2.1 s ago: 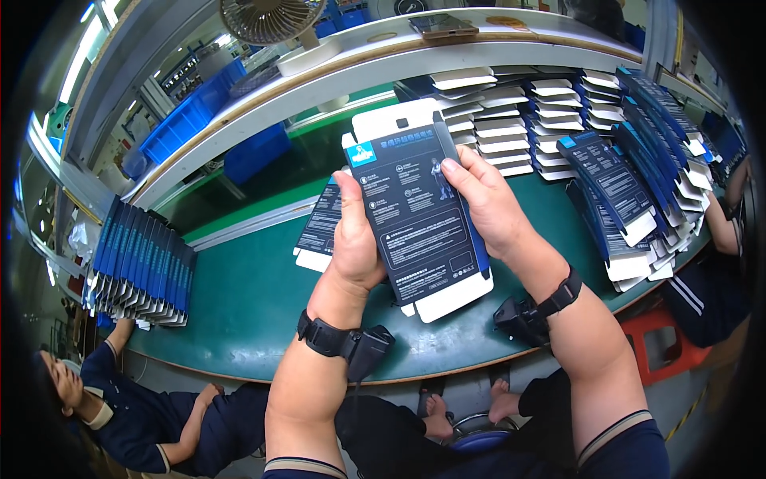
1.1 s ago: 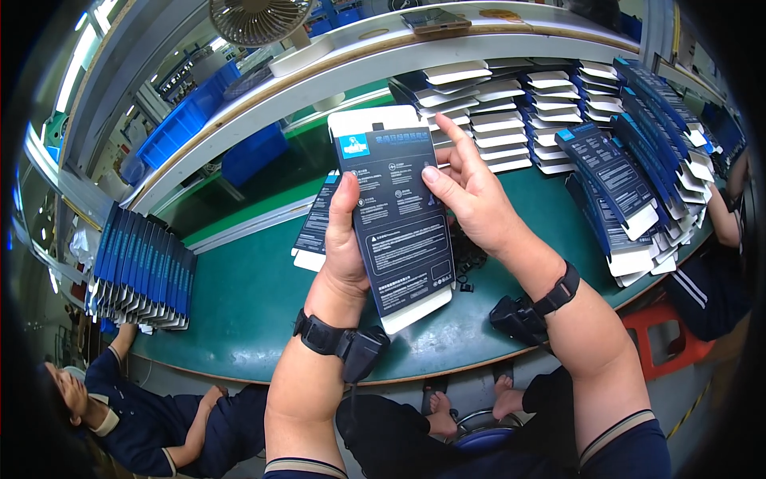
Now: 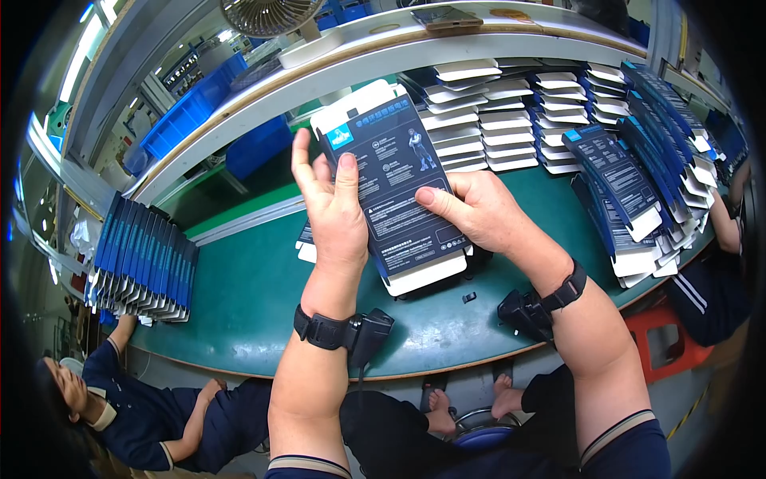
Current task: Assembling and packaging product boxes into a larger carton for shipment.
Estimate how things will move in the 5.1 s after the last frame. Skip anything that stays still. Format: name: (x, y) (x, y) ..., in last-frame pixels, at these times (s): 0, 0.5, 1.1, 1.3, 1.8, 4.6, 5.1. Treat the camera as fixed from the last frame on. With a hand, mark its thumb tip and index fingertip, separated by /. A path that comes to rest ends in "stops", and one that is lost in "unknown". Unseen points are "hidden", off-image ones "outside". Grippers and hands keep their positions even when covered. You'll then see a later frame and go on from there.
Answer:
dark blue printed product box: (395, 189) (409, 219) (428, 236) (428, 235) (424, 244) (453, 149) (421, 175)
left hand: (350, 155)/(319, 129) (361, 159)/(355, 147) (384, 169)/(376, 157) (384, 169)/(375, 157) (382, 170)/(368, 157) (443, 205)/(408, 126) (421, 220)/(407, 139)
right hand: (416, 195)/(419, 203) (423, 182)/(423, 158) (444, 158)/(437, 146) (446, 156)/(444, 143) (445, 157)/(436, 151) (516, 115)/(516, 100) (475, 136)/(465, 118)

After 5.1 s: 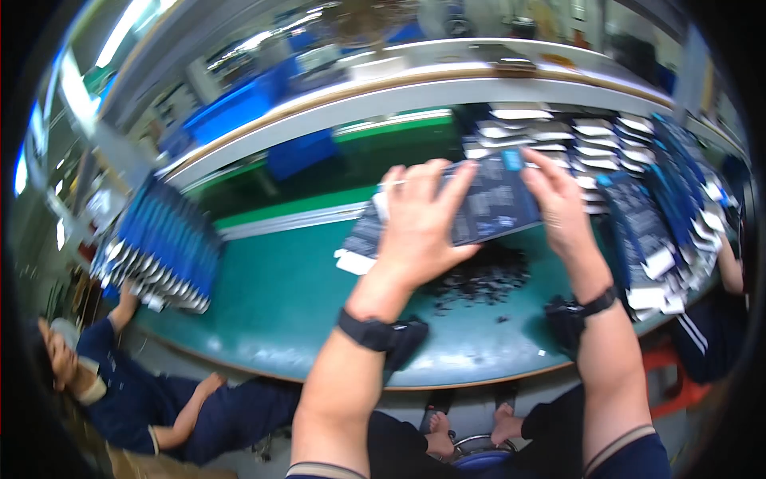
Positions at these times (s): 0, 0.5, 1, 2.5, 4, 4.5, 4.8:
dark blue printed product box: (476, 201) (477, 201) (458, 198) (636, 194) (642, 221) stops
dark blue printed product box: (365, 235) (365, 235) (365, 235) (365, 235) (385, 226) (384, 237) (398, 222)
left hand: (470, 243)/(473, 168) (464, 247)/(483, 183) (455, 235)/(475, 179) (487, 211)/(486, 190) (399, 237)/(361, 194) (371, 208)/(350, 185) (363, 187)/(369, 176)
right hand: (527, 172)/(518, 154) (525, 176)/(517, 158) (494, 205)/(509, 153) (632, 216)/(647, 177) (484, 230)/(485, 225) (483, 220)/(490, 213) (483, 208)/(486, 199)

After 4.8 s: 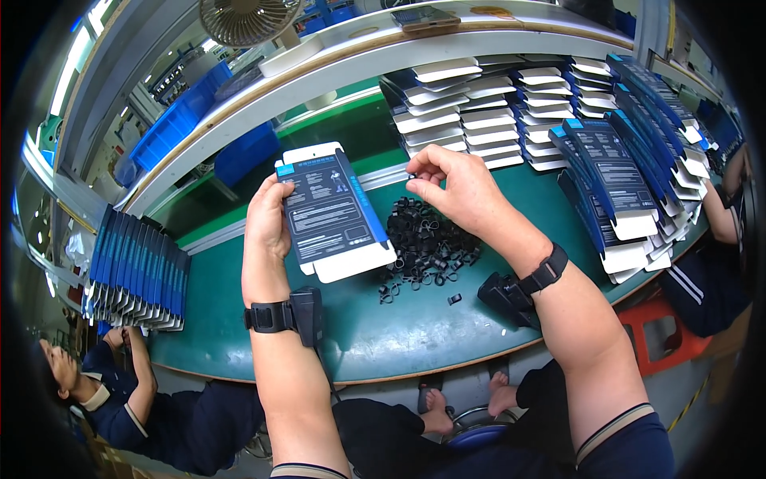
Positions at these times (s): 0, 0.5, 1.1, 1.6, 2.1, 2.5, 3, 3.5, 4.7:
dark blue printed product box: (332, 212) (408, 203) (429, 217) (450, 207) (455, 210) (453, 209) (438, 220) (416, 229) (401, 221)
small black plastic hook: (412, 177) (422, 150) (420, 168) (405, 183) hidden hidden hidden hidden hidden
left hand: (292, 183)/(298, 170) (360, 183)/(356, 160) (358, 180)/(370, 178) (401, 197)/(405, 182) (409, 199)/(412, 185) (416, 207)/(417, 190) (409, 183)/(428, 188) (423, 188)/(423, 184) (430, 173)/(419, 172)
right hand: (415, 183)/(417, 173) (424, 155)/(420, 153) (427, 169)/(424, 167) (416, 180)/(415, 171) (418, 182)/(421, 176) (425, 188)/(430, 181) (436, 184)/(442, 181) (443, 182)/(448, 175) (454, 160)/(447, 150)

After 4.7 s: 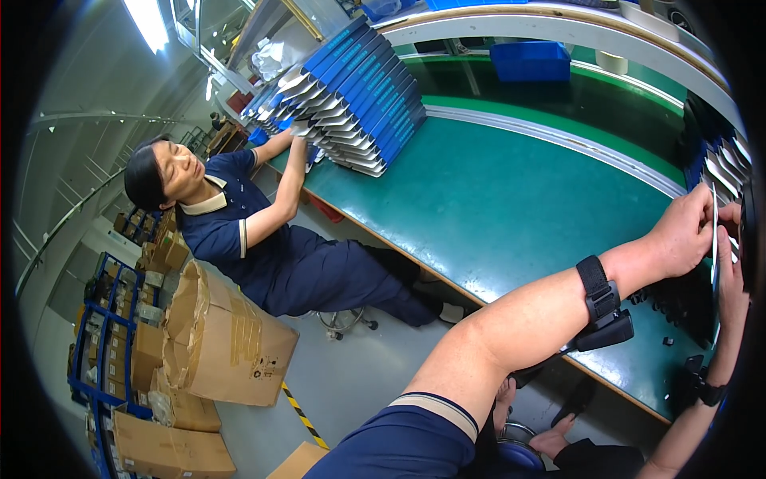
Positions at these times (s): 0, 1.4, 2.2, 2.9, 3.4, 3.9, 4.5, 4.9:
dark blue printed product box: (716, 257) (719, 223) (713, 240) (685, 244) (675, 247) stops
small black plastic hook: hidden hidden (707, 168) (681, 156) (682, 163) (688, 161) (690, 160) (689, 154)
left hand: (711, 224)/(706, 215) (706, 171)/(706, 170) (690, 158)/(705, 164) (666, 142)/(673, 149) (673, 156)/(679, 160) (686, 175)/(688, 184) (673, 142)/(690, 161) (669, 139)/(687, 153)

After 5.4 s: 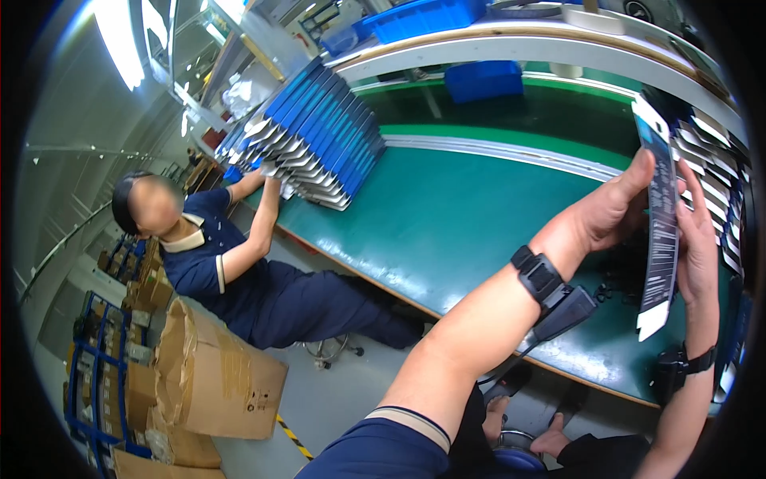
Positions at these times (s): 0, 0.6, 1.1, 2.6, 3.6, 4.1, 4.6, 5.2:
dark blue printed product box: (661, 222) (642, 219) (656, 228) (638, 244) (652, 253) (628, 276) (592, 307) (590, 310)
small black plastic hook: (646, 139) (653, 133) (672, 154) (654, 165) hidden hidden hidden hidden
left hand: (637, 144)/(680, 176) (643, 162)/(667, 184) (660, 184)/(667, 190) (640, 171)/(632, 158) (650, 163)/(653, 153) (620, 120)/(634, 125) (663, 174)/(669, 153) (664, 176)/(675, 167)
right hand: (678, 198)/(676, 163) (682, 187)/(668, 175) (695, 185)/(676, 188) (679, 195)/(678, 184) (683, 192)/(678, 184) (663, 201)/(657, 196) (660, 232)/(642, 233) (656, 235)/(637, 255)

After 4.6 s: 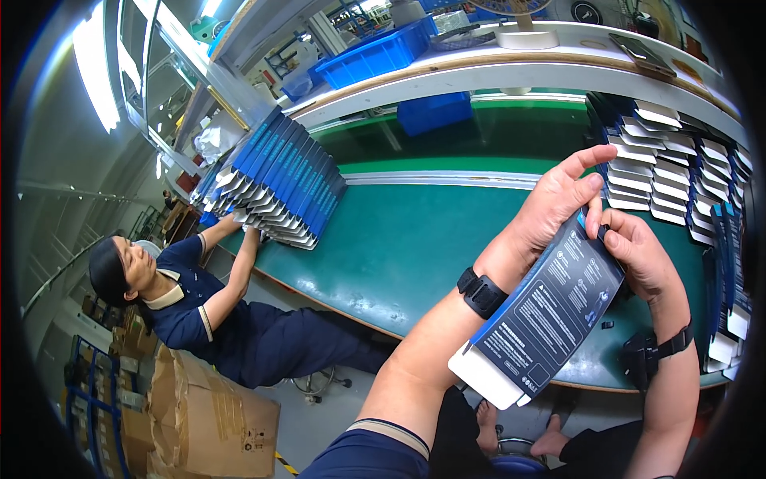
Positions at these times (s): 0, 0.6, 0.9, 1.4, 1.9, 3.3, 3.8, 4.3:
dark blue printed product box: (548, 311) (548, 314) (553, 312) (559, 308) (554, 303) stops
left hand: (602, 175)/(612, 152) (605, 177)/(619, 165) (608, 175)/(619, 165) (606, 175)/(618, 170) stops
right hand: (608, 230)/(593, 233) (606, 233)/(591, 255) (609, 226)/(595, 243) stops

